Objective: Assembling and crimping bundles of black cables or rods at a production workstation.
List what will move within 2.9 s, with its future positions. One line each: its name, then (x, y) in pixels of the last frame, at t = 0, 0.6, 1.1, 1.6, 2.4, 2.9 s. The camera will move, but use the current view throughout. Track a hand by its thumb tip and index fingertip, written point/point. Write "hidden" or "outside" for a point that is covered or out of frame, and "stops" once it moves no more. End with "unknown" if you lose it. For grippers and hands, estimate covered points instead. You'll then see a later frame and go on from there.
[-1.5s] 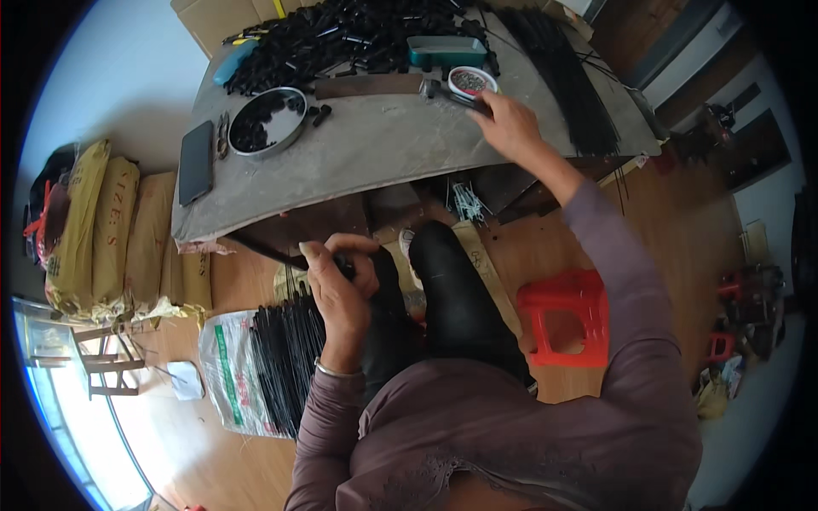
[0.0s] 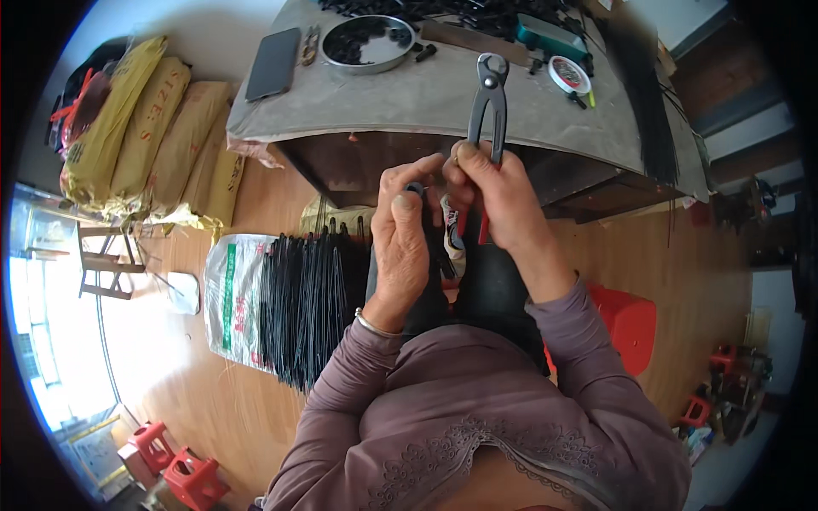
black pincers with red grips: (487, 128) (388, 154) (414, 162) (421, 160) (423, 164) (421, 199)
bundle of black rods with plastic hub: (424, 204) (399, 220) (390, 222) (395, 221) (397, 220) (388, 224)
left hand: (405, 193)/(435, 164) (369, 208)/(393, 178) (353, 201)/(389, 172) (360, 199)/(394, 172) (365, 201)/(398, 173) (346, 185)/(400, 189)
right hand: (464, 142)/(460, 171) (396, 176)/(405, 167) (394, 192)/(393, 206) (400, 193)/(399, 203) (401, 196)/(400, 205) (413, 244)/(399, 219)

